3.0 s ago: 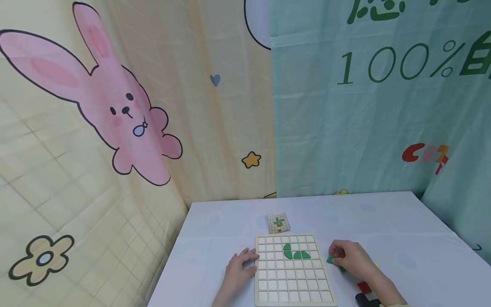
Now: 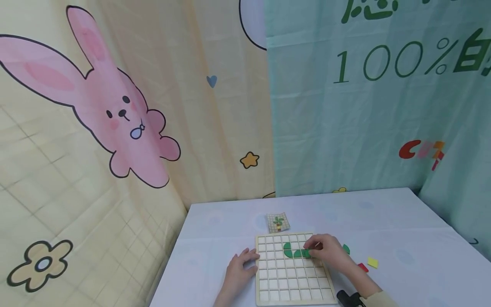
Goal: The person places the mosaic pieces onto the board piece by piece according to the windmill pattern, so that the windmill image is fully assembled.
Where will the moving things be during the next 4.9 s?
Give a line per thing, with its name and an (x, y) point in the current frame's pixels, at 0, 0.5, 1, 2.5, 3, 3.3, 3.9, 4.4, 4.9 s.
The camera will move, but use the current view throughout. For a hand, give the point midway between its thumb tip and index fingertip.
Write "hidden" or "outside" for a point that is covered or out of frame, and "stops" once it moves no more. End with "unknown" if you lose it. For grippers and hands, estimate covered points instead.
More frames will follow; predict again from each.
green quarter-circle mosaic piece: (307, 252) (299, 253) (293, 253) (289, 262) stops
right hand: (306, 251) (298, 253) (292, 253) (286, 261) (286, 263) (285, 262) (290, 257) (308, 250) (322, 244)

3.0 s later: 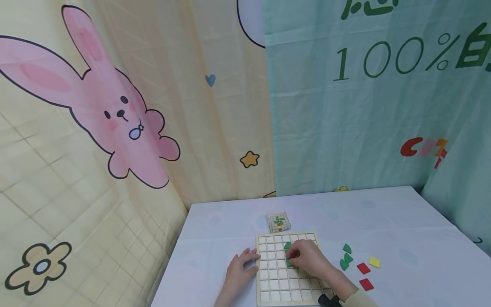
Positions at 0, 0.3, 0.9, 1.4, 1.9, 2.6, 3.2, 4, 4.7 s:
right hand: (286, 263) (286, 262) (290, 257) (309, 249) (322, 244) (340, 241) (343, 246) (344, 249) (346, 249)

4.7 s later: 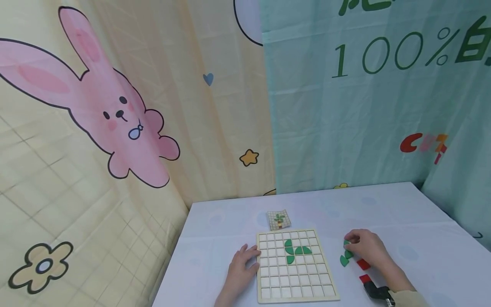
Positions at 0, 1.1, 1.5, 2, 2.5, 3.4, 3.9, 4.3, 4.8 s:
green quarter-circle mosaic piece: (347, 244) (344, 242) (341, 241) (332, 242) (318, 238) (298, 249) (290, 251) (286, 255) (281, 258)
right hand: (346, 246) (344, 243) (341, 241) (331, 240) (316, 238) (298, 249) (288, 250) (284, 255) (280, 260)

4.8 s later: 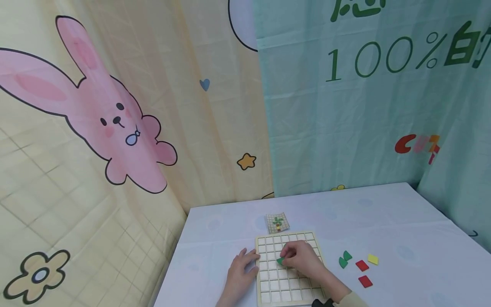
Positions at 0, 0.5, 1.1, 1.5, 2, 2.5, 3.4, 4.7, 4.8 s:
right hand: (279, 262) (279, 264) (280, 265) (280, 266) (282, 262) (297, 255) (330, 254) (341, 263) (342, 263)

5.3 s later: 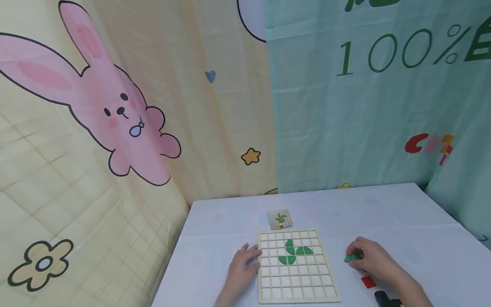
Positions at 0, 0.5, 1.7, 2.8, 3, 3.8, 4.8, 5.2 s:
green quarter-circle mosaic piece: (349, 258) (348, 257) (347, 253) (334, 250) (332, 250) (318, 253) (300, 257) (300, 260)
right hand: (347, 262) (346, 262) (342, 259) (333, 252) (331, 253) (317, 256) (299, 259) (298, 262)

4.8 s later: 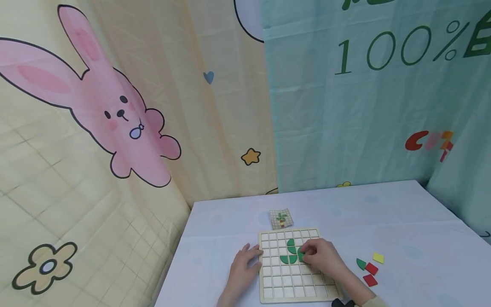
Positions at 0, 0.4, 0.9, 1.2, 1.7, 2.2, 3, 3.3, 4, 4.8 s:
right hand: (301, 257) (300, 260) (302, 257) (311, 252) (331, 252) (348, 253) (358, 266) (358, 268) (357, 266) (352, 261)

